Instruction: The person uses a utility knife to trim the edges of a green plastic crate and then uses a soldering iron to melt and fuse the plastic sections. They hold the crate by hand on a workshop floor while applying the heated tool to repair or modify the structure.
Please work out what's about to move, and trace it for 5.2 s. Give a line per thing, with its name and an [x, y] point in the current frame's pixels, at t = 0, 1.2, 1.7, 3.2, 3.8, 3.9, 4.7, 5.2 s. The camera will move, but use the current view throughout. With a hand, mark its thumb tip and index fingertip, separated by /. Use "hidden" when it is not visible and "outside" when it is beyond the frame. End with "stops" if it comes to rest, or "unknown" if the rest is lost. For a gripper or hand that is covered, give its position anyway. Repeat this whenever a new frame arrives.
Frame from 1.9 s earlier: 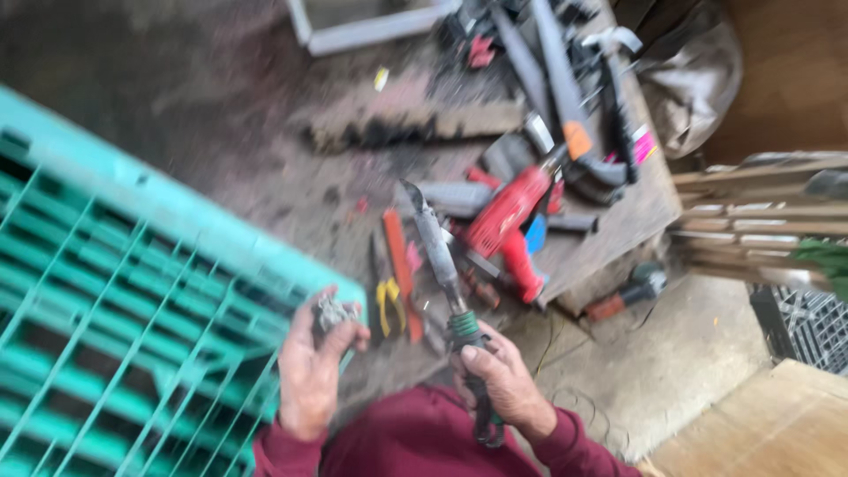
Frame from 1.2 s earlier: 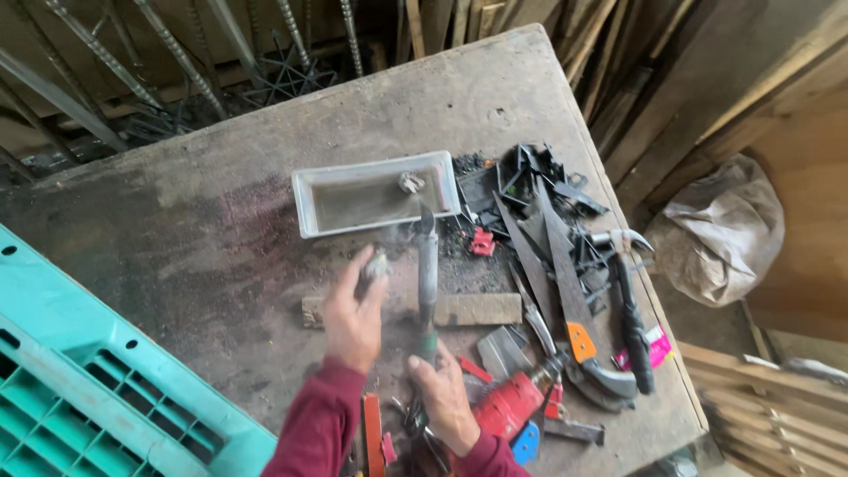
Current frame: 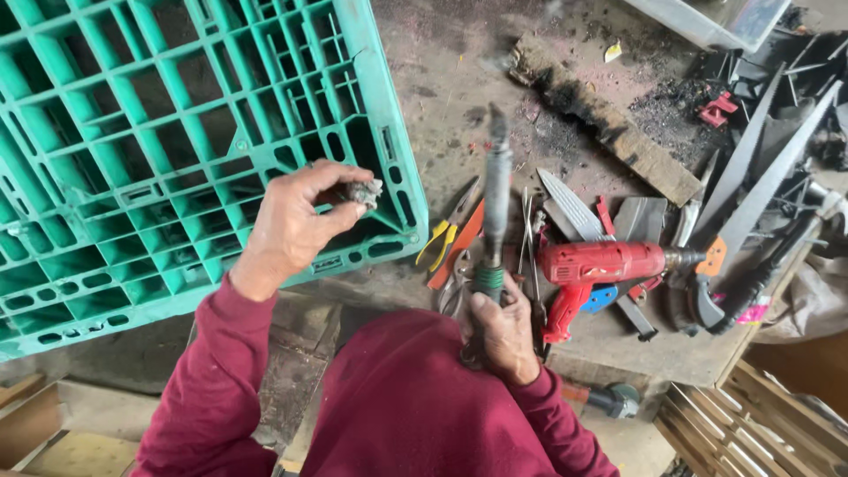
soldering iron with green handle: [493, 238] [448, 255] [457, 271] [427, 283] [453, 297] [464, 310] [414, 321] [415, 326]
small gray wad of rag: [362, 192] [347, 226] [337, 206] [328, 201] [328, 196] [330, 193] [325, 200] [325, 201]
left hand: [360, 206]/[370, 179] [335, 227]/[347, 216] [339, 217]/[337, 201] [336, 204]/[331, 185] [332, 201]/[331, 183] [332, 201]/[330, 183] [330, 208]/[326, 189] [331, 209]/[327, 189]
right hand: [475, 295]/[470, 278] [432, 312]/[437, 288] [439, 324]/[449, 299] [460, 343]/[448, 277] [472, 350]/[478, 306] [468, 373]/[471, 348] [418, 362]/[416, 343] [422, 363]/[419, 369]

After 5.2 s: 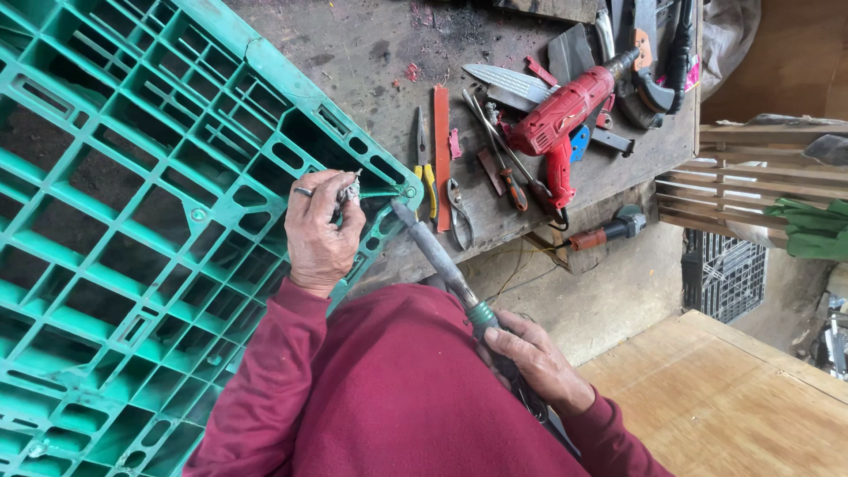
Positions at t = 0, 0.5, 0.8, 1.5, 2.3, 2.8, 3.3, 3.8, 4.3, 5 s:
soldering iron with green handle: [466, 297] [477, 284] [478, 272] [467, 246] [451, 252] [449, 245] [464, 243] [445, 252] [447, 256] [457, 255]
small gray wad of rag: [348, 192] [372, 197] [388, 212] [363, 294] [317, 108] [321, 106] [312, 108] [311, 131] stops
left hand: [354, 199]/[351, 178] [369, 209]/[372, 190] [387, 216]/[388, 200] [371, 302]/[367, 279] [325, 112]/[322, 96] [330, 111]/[325, 97] [318, 118]/[315, 97] [323, 135]/[319, 117] stops
right hand: [490, 329]/[479, 336] [489, 329]/[477, 304] [489, 321]/[480, 291] [483, 295]/[479, 256] [487, 277]/[468, 252] [484, 267]/[466, 247] [497, 256]/[486, 276] [484, 251]/[459, 277] [483, 249]/[451, 281] [491, 270]/[476, 253]

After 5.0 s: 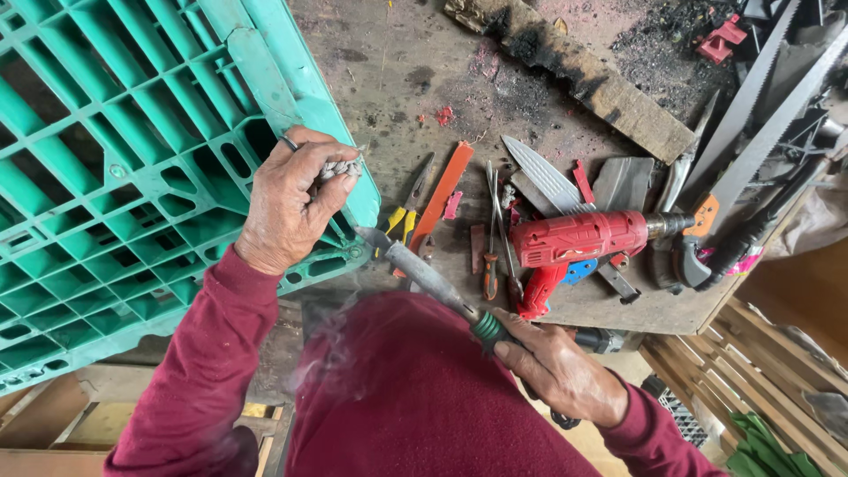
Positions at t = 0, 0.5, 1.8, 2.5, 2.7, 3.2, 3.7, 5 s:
soldering iron with green handle: [472, 315] [459, 313] [502, 324] [518, 364] [522, 363] [517, 387] [514, 303] [641, 103]
small gray wad of rag: [341, 170] [301, 168] [327, 260] [381, 360] [392, 381] [416, 424] [445, 392] [675, 256]
left hand: [354, 173]/[352, 154] [347, 175]/[348, 153] [372, 201]/[327, 193] [314, 288]/[322, 280] [386, 325]/[381, 347] [398, 353]/[396, 310] [416, 342]/[416, 301] [560, 240]/[556, 227]
right hand: [504, 349]/[493, 315] [502, 345]/[493, 292] [516, 350]/[507, 314] [492, 382]/[492, 328] [493, 380]/[496, 326] [477, 381]/[495, 321] [467, 318]/[487, 272] [605, 222]/[607, 221]

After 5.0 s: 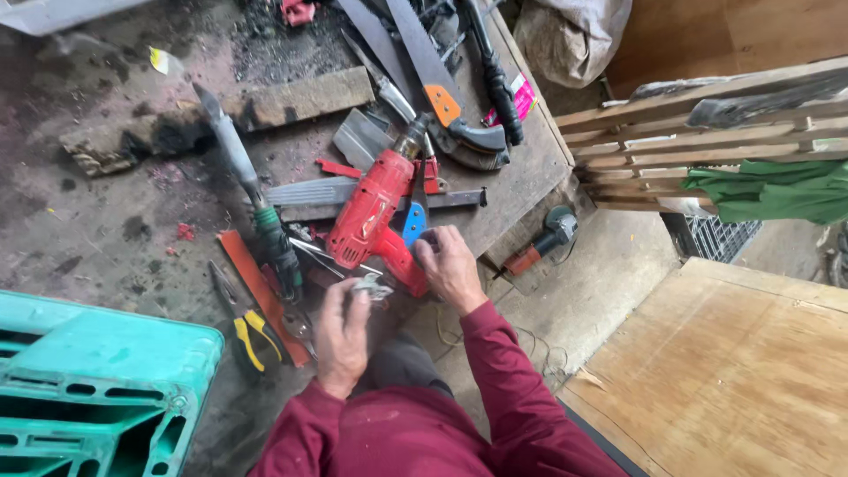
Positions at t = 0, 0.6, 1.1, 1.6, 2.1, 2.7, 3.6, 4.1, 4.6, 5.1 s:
small gray wad of rag: [370, 289] [293, 281] [286, 263] [340, 297] [290, 426] hidden hidden hidden hidden hidden
small saw knife with blue handle: [415, 223] [468, 209] [534, 227] [447, 256] [275, 433] outside outside outside outside outside
left hand: [360, 294]/[360, 283] [311, 286]/[306, 269] [314, 263]/[307, 251] [372, 286]/[359, 273] [234, 440]/[233, 421] outside outside outside outside outside
right hand: [420, 244]/[425, 239] [465, 230]/[463, 230] [519, 237]/[527, 224] [441, 280]/[442, 257] outside/[248, 423] outside outside outside outside outside

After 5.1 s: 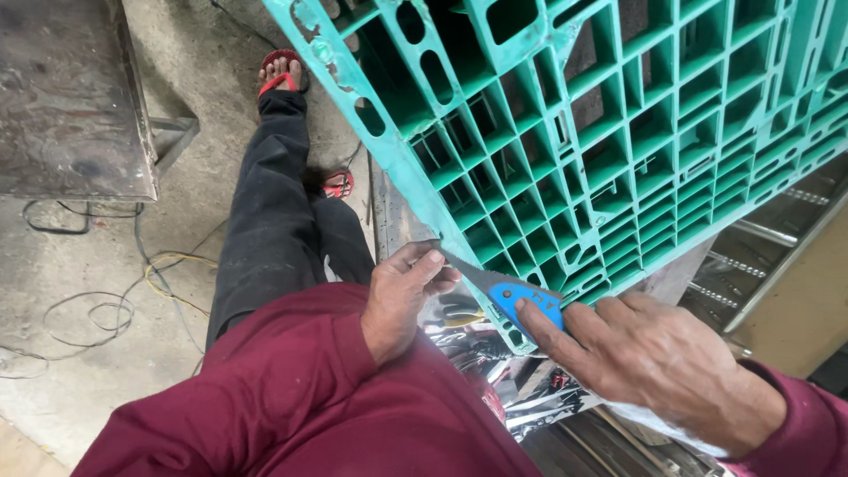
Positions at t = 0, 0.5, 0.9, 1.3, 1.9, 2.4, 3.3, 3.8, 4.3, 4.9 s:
small saw knife with blue handle: [514, 299] [517, 304] [517, 303] [516, 303] [519, 303] [505, 297] [472, 269] [476, 273] [500, 277] [487, 276]
left hand: [435, 255]/[445, 250] [442, 256]/[447, 252] [449, 259]/[452, 256] [447, 258]/[451, 257] [446, 259]/[449, 259] [445, 256]/[449, 256] [455, 262]/[464, 270] [427, 272]/[424, 272] [508, 210]/[532, 137] [508, 207]/[528, 141]
right hand: [594, 349]/[532, 297] [587, 355]/[525, 299] [591, 344]/[523, 295] [585, 350]/[521, 296] [593, 354]/[529, 301] [569, 339]/[508, 288] [520, 295]/[474, 258] [528, 306]/[471, 261] [563, 325]/[487, 283] [529, 315]/[473, 276]

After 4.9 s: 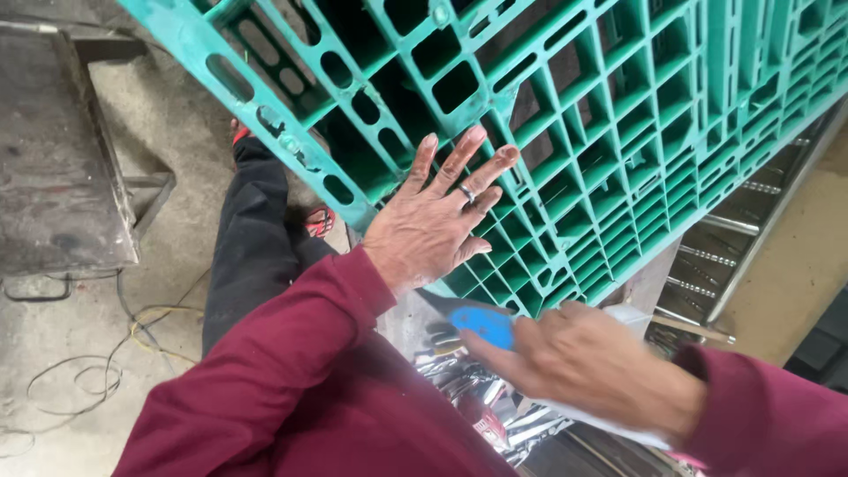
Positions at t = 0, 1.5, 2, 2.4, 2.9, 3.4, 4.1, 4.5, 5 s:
small saw knife with blue handle: [474, 322] [443, 303] [439, 309] [449, 300] [476, 386] [474, 308] [476, 315] [467, 314] [435, 279]
left hand: [487, 250]/[498, 188] [483, 217]/[492, 167] [480, 219]/[493, 167] [474, 219]/[489, 168] [468, 209]/[485, 167] [466, 207]/[488, 166] [469, 207]/[490, 163] [471, 209]/[490, 166] [470, 212]/[489, 174]
right hand: [517, 355]/[462, 324] [465, 358]/[434, 299] [460, 382]/[429, 306] [495, 349]/[445, 304] [525, 458]/[474, 391] [504, 365]/[494, 306] [510, 381]/[482, 320] [500, 379]/[476, 310] [474, 345]/[449, 282]

